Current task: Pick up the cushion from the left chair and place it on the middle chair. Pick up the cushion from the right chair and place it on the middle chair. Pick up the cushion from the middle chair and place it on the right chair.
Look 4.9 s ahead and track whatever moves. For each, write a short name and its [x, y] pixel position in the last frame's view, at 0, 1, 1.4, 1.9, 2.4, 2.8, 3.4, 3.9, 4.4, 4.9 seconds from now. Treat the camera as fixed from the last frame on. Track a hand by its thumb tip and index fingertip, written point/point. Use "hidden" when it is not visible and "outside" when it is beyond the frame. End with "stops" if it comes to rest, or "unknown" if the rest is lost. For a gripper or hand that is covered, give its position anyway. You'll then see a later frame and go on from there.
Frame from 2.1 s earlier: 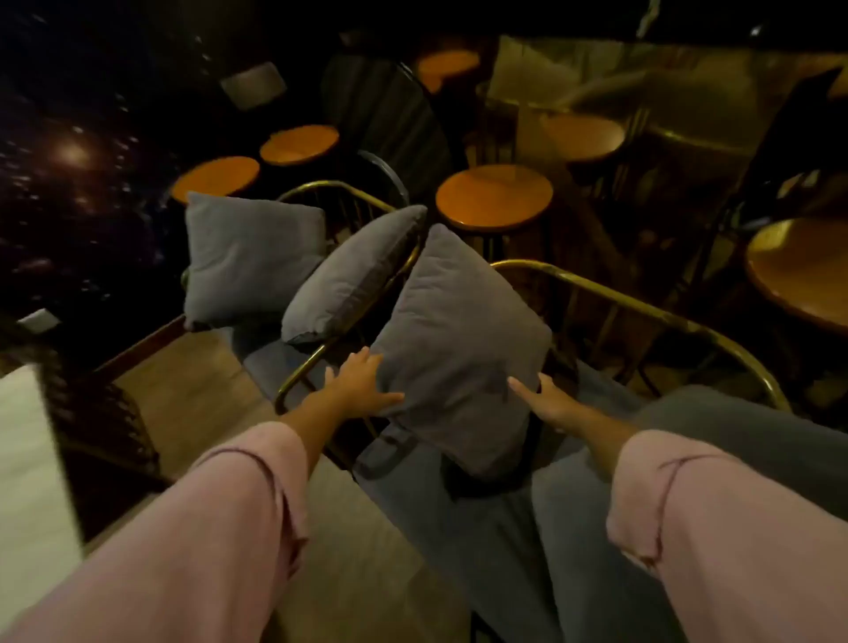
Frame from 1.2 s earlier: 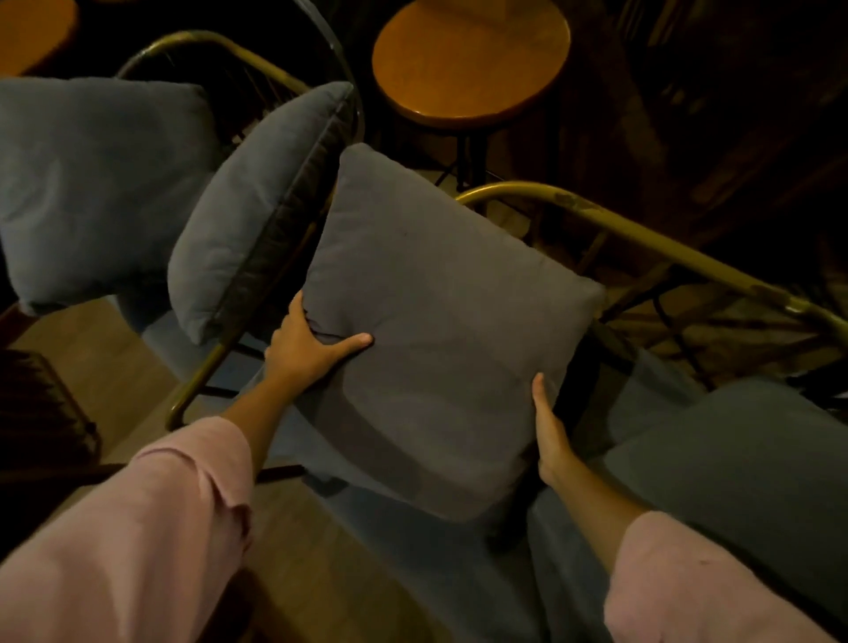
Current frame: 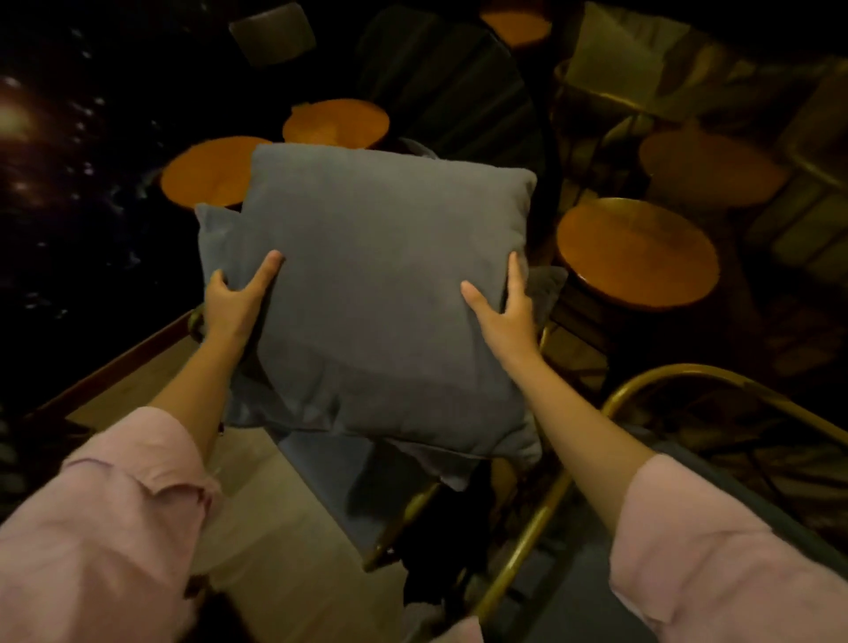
gray square cushion: [387, 298] [363, 329] [363, 329] [363, 329] [363, 329] [363, 329] [363, 329] [363, 329] [363, 329] [382, 337]
left hand: [279, 252]/[247, 264] [559, 429]/[542, 378] [755, 627]/[707, 545] outside outside [805, 572]/[759, 566] [711, 636]/[611, 558] [629, 559]/[584, 497] [337, 366]/[295, 343] [285, 316]/[270, 328]
right hand: [462, 280]/[512, 253] [672, 548]/[728, 518] outside outside outside outside outside outside [476, 402]/[506, 370] [418, 298]/[472, 311]

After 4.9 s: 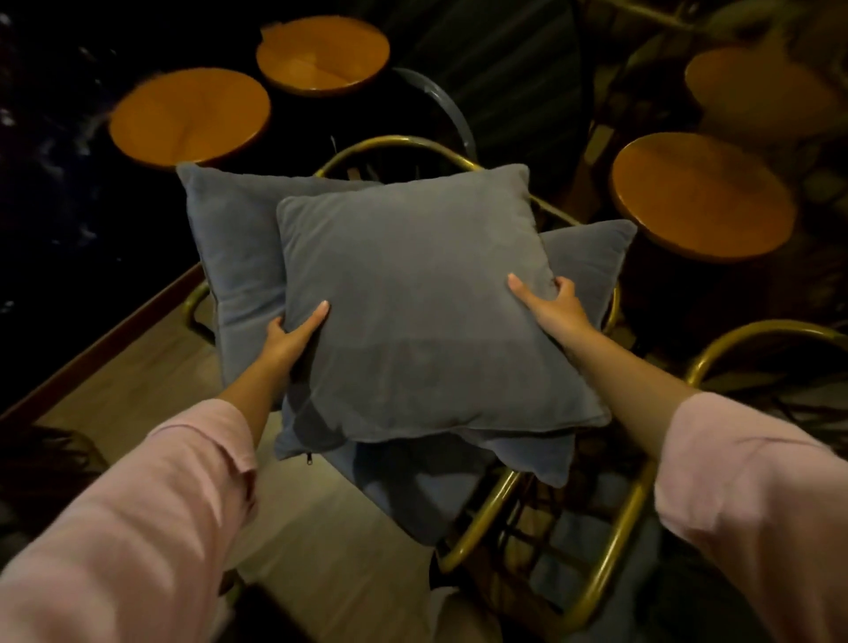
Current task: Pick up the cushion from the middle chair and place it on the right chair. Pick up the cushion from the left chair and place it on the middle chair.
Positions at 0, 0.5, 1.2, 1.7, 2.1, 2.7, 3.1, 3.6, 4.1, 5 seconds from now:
gray square cushion: [421, 312] [450, 335] outside outside outside stops
gray square cushion: [576, 285] [576, 285] [576, 285] [576, 285] [576, 285] [576, 285] [576, 285] [504, 339] [506, 335] [500, 323]
left hand: [326, 301]/[296, 313] [311, 263]/[318, 282] outside/[801, 151] outside outside outside/[804, 364] [563, 380]/[512, 354] [417, 353]/[388, 341] [433, 299]/[424, 310] [400, 266]/[402, 294]
right hand: [507, 270]/[549, 278] [591, 266]/[586, 295] outside outside outside outside [783, 394]/[760, 404] [543, 346]/[588, 339] [508, 353]/[597, 328] [542, 353]/[611, 334]

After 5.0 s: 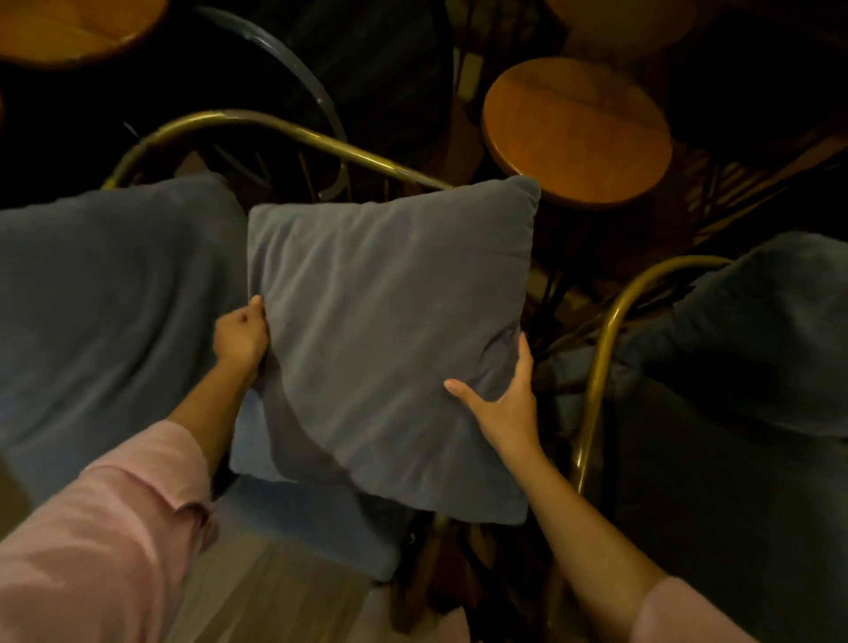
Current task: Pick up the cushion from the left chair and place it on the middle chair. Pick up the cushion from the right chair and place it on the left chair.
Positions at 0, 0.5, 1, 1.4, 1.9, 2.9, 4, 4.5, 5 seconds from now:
gray square cushion: [391, 347] [571, 453] outside [783, 552] [817, 544] stops
gray square cushion: [113, 325] [113, 325] [113, 325] [113, 325] [113, 325] [151, 337] [301, 372] [321, 391] [281, 354]
left hand: [255, 297]/[268, 330] [421, 345]/[413, 397] [813, 475]/[791, 506] [757, 529]/[706, 477] [559, 462]/[506, 415] [103, 353]/outside [163, 335]/[129, 293] [194, 386]/[161, 362] [421, 425]/[397, 377]
right hand: [444, 380]/[516, 329] [760, 532]/[767, 450] outside outside [799, 525]/outside [257, 358]/[319, 333] [322, 384]/[355, 384] [345, 412]/[393, 412] [592, 474]/[631, 444]

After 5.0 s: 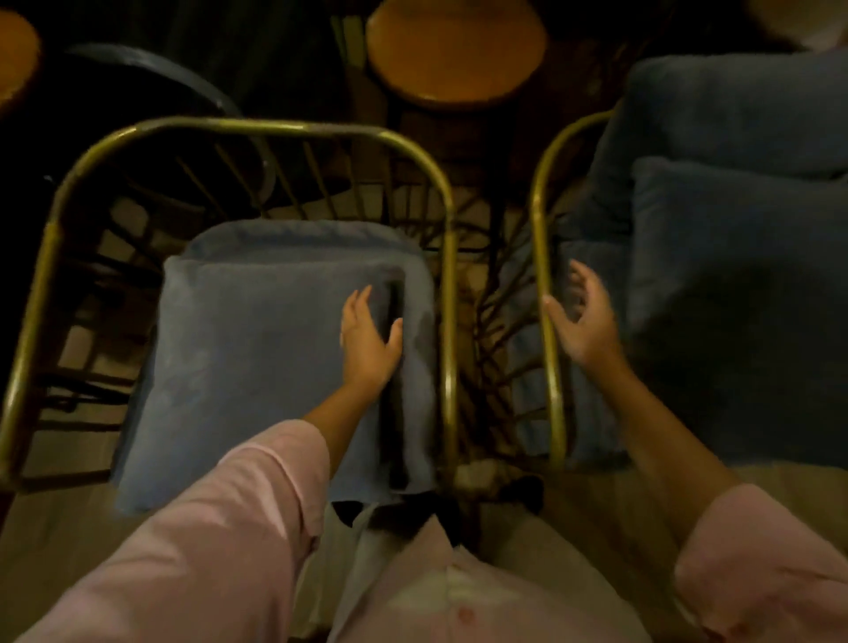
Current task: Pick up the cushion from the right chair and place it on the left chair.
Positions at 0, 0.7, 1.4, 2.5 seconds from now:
gray square cushion: [749, 312] [730, 326] [683, 284] [220, 113]
left hand: [398, 322]/[366, 294] [710, 243]/[626, 266] [628, 160]/[589, 205] outside/[26, 63]
right hand: [541, 298]/[567, 270] outside outside [282, 13]/[342, 46]

